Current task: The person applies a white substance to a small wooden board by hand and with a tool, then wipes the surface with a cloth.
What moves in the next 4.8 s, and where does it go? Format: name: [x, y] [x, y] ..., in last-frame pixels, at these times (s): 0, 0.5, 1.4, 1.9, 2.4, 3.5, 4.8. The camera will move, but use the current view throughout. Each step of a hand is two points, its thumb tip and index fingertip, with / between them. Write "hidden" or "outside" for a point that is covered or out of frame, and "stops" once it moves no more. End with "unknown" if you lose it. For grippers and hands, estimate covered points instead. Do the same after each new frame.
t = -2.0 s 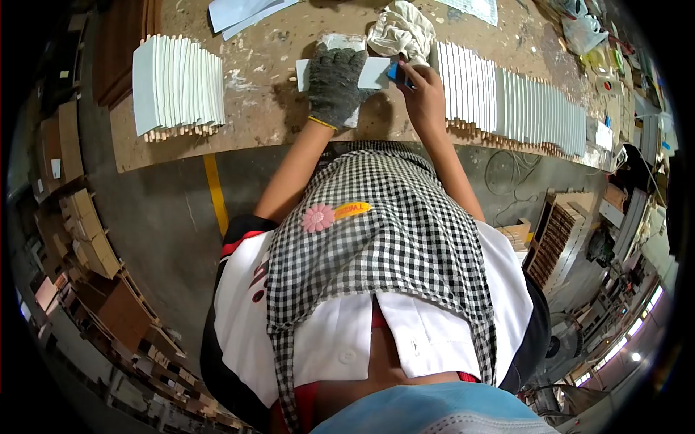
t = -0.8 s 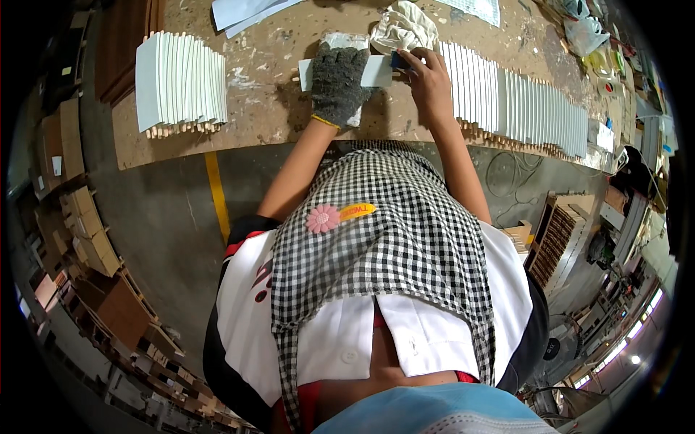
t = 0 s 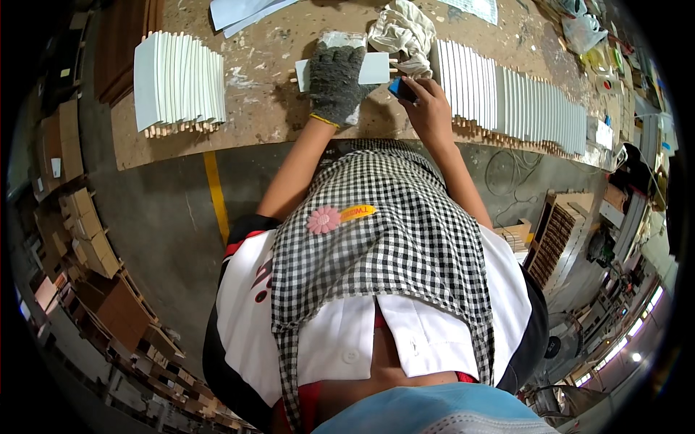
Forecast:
white wooden board with dowels: [343, 71] [342, 73] [347, 57] [344, 62] [353, 66] [339, 80] [335, 78]
small blue scraper: [402, 89] [404, 80] [379, 40] [377, 41] [414, 45] [481, 15] [481, 15]
white cloth rag: [403, 33] [403, 33] [403, 33] [403, 33] [403, 33] [413, 37] [377, 54]
left hand: [374, 83]/[359, 49] [376, 85]/[356, 52] [356, 59]/[340, 48] [346, 60]/[331, 49] [352, 57]/[337, 41] [340, 105]/[312, 76] [336, 105]/[302, 75]
right hand: [404, 101]/[405, 78] [398, 88]/[408, 78] [371, 53]/[391, 30] [369, 52]/[391, 32] [405, 53]/[422, 38] [393, 44]/[386, 28] [375, 32]/[385, 31]

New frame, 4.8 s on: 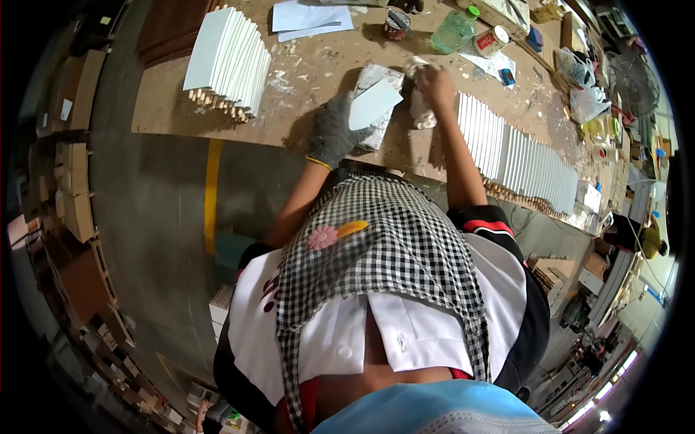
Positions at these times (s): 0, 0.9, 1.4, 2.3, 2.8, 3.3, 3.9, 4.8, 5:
white wooden board with dowels: [374, 105] [351, 114] [358, 108] [339, 136] [325, 109] [209, 50] [202, 55] stops
white wooden board with dowels: [459, 119] [459, 119] [459, 119] [459, 119] [459, 119] [459, 119] [440, 118] [368, 101] [376, 91]
white cloth rag: [421, 91] [362, 97] [423, 68] [360, 127] [437, 79] [463, 150] [487, 204] [431, 107] [368, 100]
left hand: [370, 129]/[347, 95] [340, 134]/[326, 120] [337, 138]/[347, 138] [335, 136]/[348, 139] [304, 149]/[276, 106] [230, 75]/[193, 54] [441, 139]/[427, 120] [350, 131]/[338, 106] [358, 127]/[341, 103]
right hand: [415, 74]/[423, 75] [349, 118]/[344, 106] [425, 56]/[426, 50] [333, 107]/[343, 110] [456, 53]/[448, 68] [491, 116]/[475, 114] [511, 189]/[503, 177] [448, 83]/[438, 85] [344, 131]/[341, 105]

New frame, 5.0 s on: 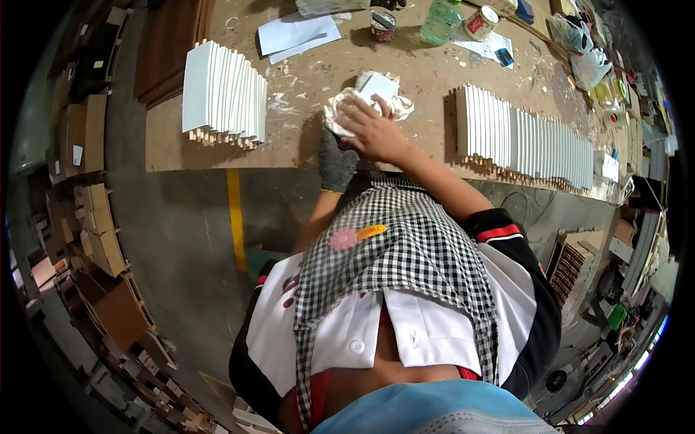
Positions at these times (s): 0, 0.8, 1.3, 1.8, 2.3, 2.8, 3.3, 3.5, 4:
white wooden board with dowels: [369, 98] [359, 106] [366, 104] [356, 111] [352, 108] [290, 103] stops
white wooden board with dowels: [462, 120] [462, 120] [462, 120] [462, 120] [462, 120] [462, 120] [461, 117] [461, 118] [403, 107]
white cloth rag: [361, 111] [392, 77] [400, 79] [354, 120] [360, 119] [425, 120] [496, 175] [493, 182] [486, 147]
left hand: [357, 136]/[338, 113] [357, 133]/[333, 116] [348, 133]/[340, 118] [358, 148]/[331, 119] [369, 143]/[328, 114] [302, 123]/[276, 121] [461, 139]/[446, 111] [460, 138]/[439, 111] [375, 118]/[372, 108]
right hand: [343, 143]/[337, 117] [396, 79]/[396, 69] [401, 75]/[404, 74] [347, 146]/[342, 136] [358, 151]/[354, 137] [438, 98]/[428, 103] [513, 161]/[499, 147] [511, 167]/[497, 155] [510, 137]/[493, 128]

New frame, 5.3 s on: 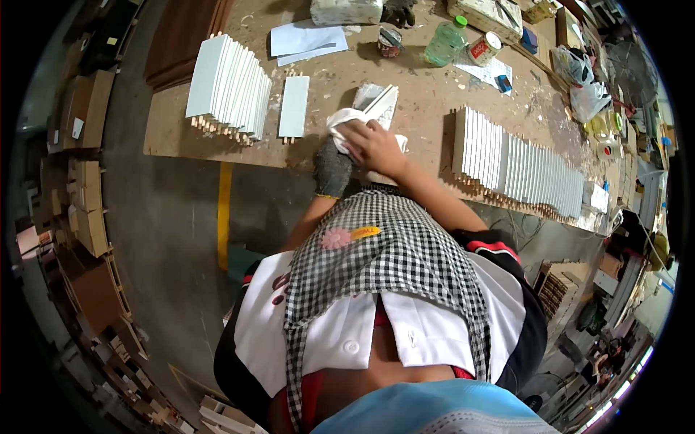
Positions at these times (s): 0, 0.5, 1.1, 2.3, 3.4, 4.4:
white wooden board with dowels: [370, 111] [367, 122] [364, 125] [382, 121] stops
white cloth rag: [354, 130] [428, 94] [381, 106] [430, 119] stops
small red tin can: [389, 42] [389, 42] [389, 42] [354, 38] [351, 50] [351, 50]
small cap of white putty: hidden hidden hidden [388, 51] hidden [399, 75]
thin metal blade: hidden hidden hidden hidden [445, 91] [421, 79]
left hand: [350, 145]/[343, 133] [350, 160]/[338, 129] [358, 152]/[328, 122] [340, 118]/[319, 91] [385, 65]/[380, 57] [403, 81]/[393, 50]
right hand: [363, 130]/[359, 113] [434, 86]/[431, 81] [382, 120]/[382, 109] [348, 61]/[339, 48] [452, 72]/[435, 77] [426, 94]/[420, 77]

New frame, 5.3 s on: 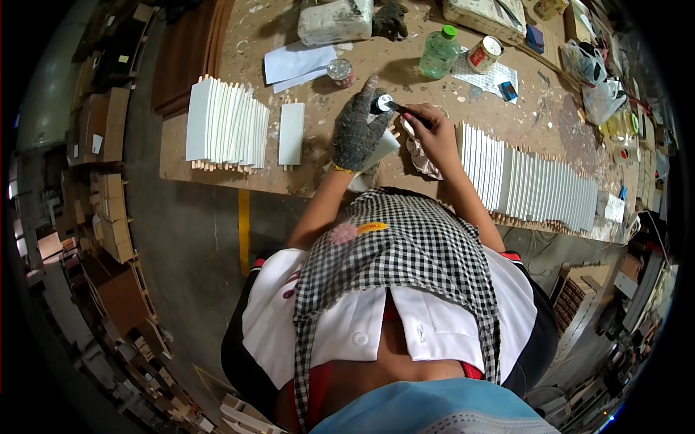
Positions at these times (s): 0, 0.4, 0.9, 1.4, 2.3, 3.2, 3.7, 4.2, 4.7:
small cap of white putty: [384, 103] [384, 104] [377, 108] [347, 126] stops
thin metal blade: [410, 113] [403, 108] [400, 111] [402, 111] [392, 113] stops
left hand: [388, 115]/[372, 80] [387, 116]/[378, 84] [379, 119]/[370, 88] [356, 131]/[330, 111] [356, 134]/[332, 112] unknown
right hand: [408, 120]/[406, 111] [406, 121]/[402, 108] [408, 118]/[402, 116] [408, 115]/[410, 111] [391, 103]/[403, 110] stops

